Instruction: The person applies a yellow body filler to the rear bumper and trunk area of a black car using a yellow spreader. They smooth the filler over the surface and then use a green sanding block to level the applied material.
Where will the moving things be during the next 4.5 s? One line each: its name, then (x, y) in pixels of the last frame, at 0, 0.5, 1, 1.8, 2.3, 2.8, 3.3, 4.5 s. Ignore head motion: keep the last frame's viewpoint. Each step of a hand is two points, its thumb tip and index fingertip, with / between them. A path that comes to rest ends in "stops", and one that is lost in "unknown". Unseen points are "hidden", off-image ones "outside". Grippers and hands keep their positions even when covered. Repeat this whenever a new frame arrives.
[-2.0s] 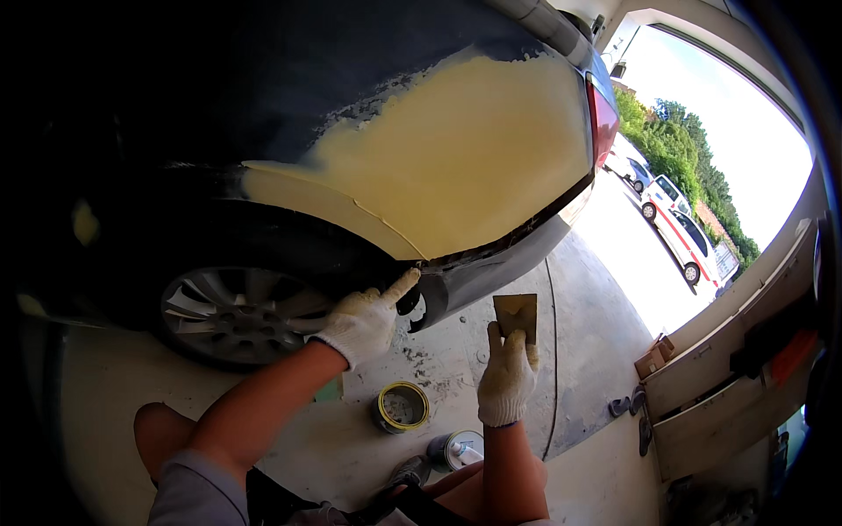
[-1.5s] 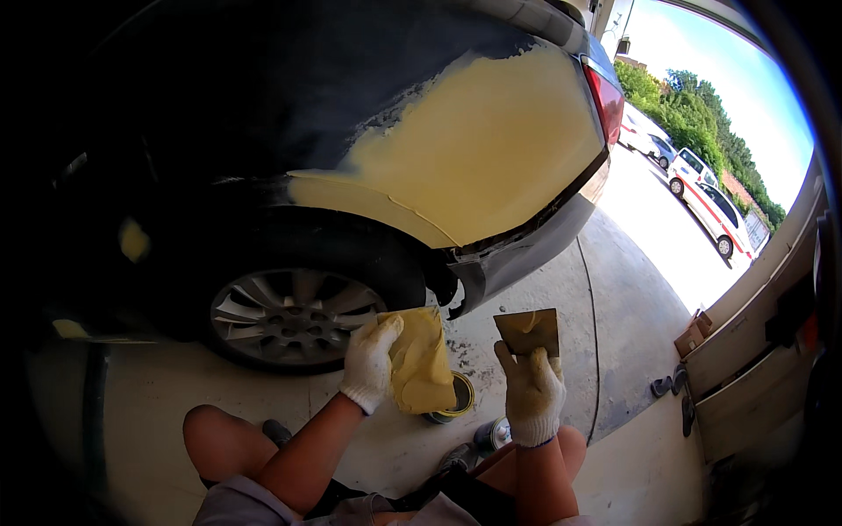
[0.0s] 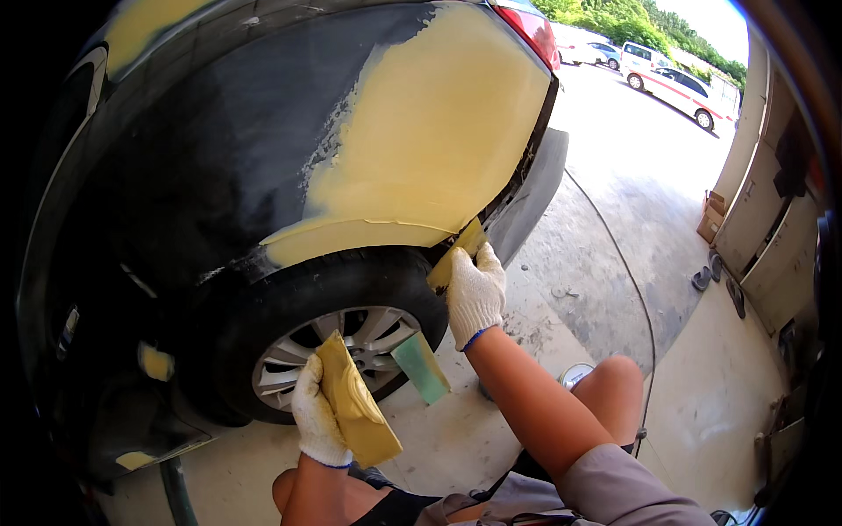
small metal filler spreader: (457, 255) (455, 241) (394, 243) (307, 393) (417, 347) (461, 369) (477, 353) (348, 249)
wide mixing plate with yellow filler: (354, 401) (346, 407) (333, 424) (316, 426) (334, 390) (355, 393) (365, 358) (283, 378)
left hand: (312, 360)/(336, 350) (304, 363)/(326, 355) (289, 380)/(312, 367) (281, 376)/(309, 361) (274, 370)/(288, 351) (309, 360)/(333, 346) (317, 357)/(326, 340) (226, 361)/(247, 339)
right hand: (460, 249)/(461, 231) (437, 250)/(458, 227) (379, 272)/(404, 228) (338, 416)/(300, 400) (428, 368)/(415, 336) (470, 370)/(462, 350) (481, 369)/(474, 344) (349, 289)/(323, 257)

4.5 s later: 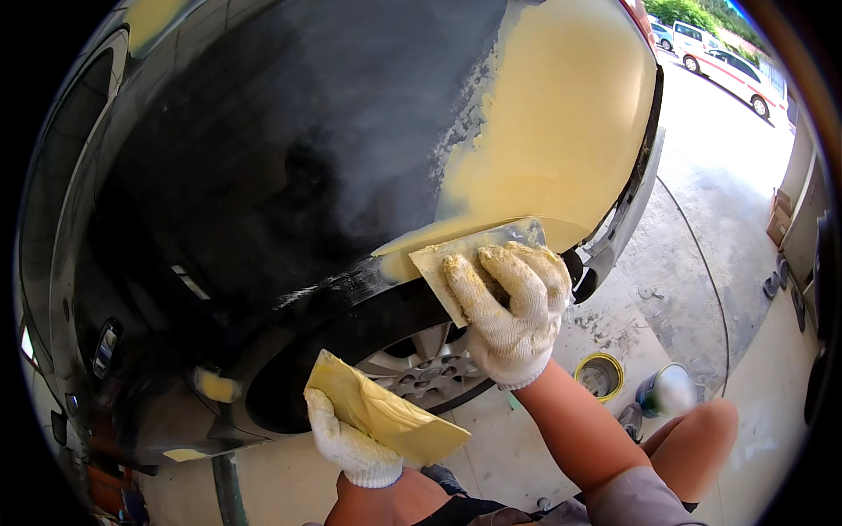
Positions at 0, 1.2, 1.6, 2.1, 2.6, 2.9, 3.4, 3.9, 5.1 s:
small metal filler spreader: (476, 263) (559, 330) (469, 260) (453, 283) (508, 271) (515, 277) (521, 331) (489, 380) (531, 309)
wide mixing plate with yellow filler: (382, 412) (426, 446) (414, 448) (404, 448) (404, 447) (404, 444) (409, 420) (428, 357) (619, 356)
loose dark car bumper: (631, 210) (631, 210) (631, 210) (631, 210) (631, 210) (631, 210) (631, 210) (631, 210) (650, 216)
left hand: (308, 393)/(335, 366) (395, 409)/(424, 398) (379, 406)/(412, 401) (367, 413)/(400, 405) (370, 408)/(399, 402) (371, 404)/(397, 397) (368, 379)/(399, 366) (387, 361)/(397, 343) (630, 307)/(615, 283)
right hand: (472, 311)/(449, 275) (561, 346)/(564, 321) (466, 295)/(450, 267) (442, 318)/(425, 295) (494, 299)/(489, 270) (505, 299)/(506, 274) (512, 349)/(524, 328) (474, 415)/(464, 396) (522, 340)/(535, 314)

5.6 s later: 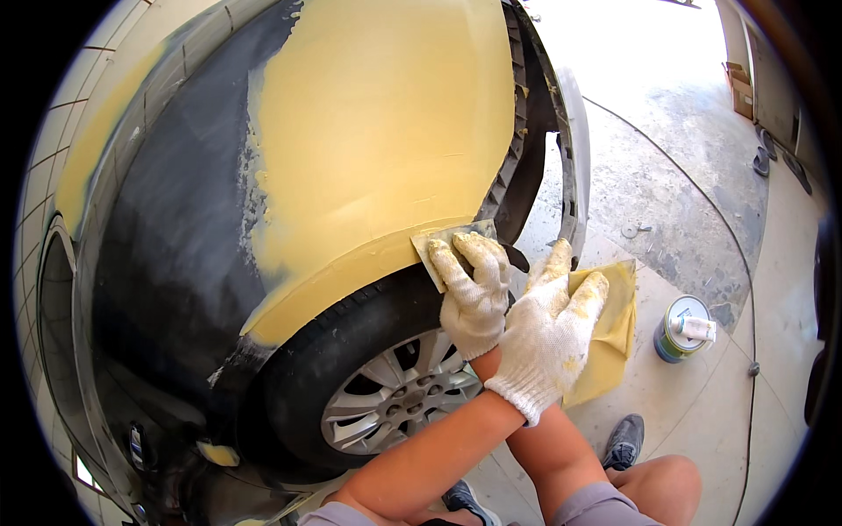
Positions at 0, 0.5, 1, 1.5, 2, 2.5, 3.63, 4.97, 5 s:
small metal filler spreader: (453, 251) (450, 278) (444, 278) (428, 271) (405, 315) (383, 314) (336, 341) (441, 410) (443, 405)
wide mixing plate with yellow filler: (600, 331) (593, 330) (590, 330) (593, 328) (590, 333) (595, 328) (599, 324) (448, 401) (445, 402)
loose dark car bumper: (574, 151) (560, 154) (556, 159) (558, 160) (543, 151) (531, 142) (517, 148) (503, 174) (503, 174)
left hand: (589, 284)/(563, 256) (579, 291)/(554, 254) (575, 293)/(555, 269) (580, 293)/(558, 263) (571, 278)/(552, 259) (580, 269)/(573, 267) (596, 264)/(585, 259) (419, 362)/(450, 350) (416, 363)/(448, 352)
right hand: (459, 282)/(433, 254) (465, 307)/(439, 277) (444, 307)/(419, 284) (434, 303)/(411, 278) (408, 334)/(383, 315) (378, 332)/(352, 322) (331, 365)/(311, 360) (451, 433)/(431, 420) (455, 424)/(433, 410)

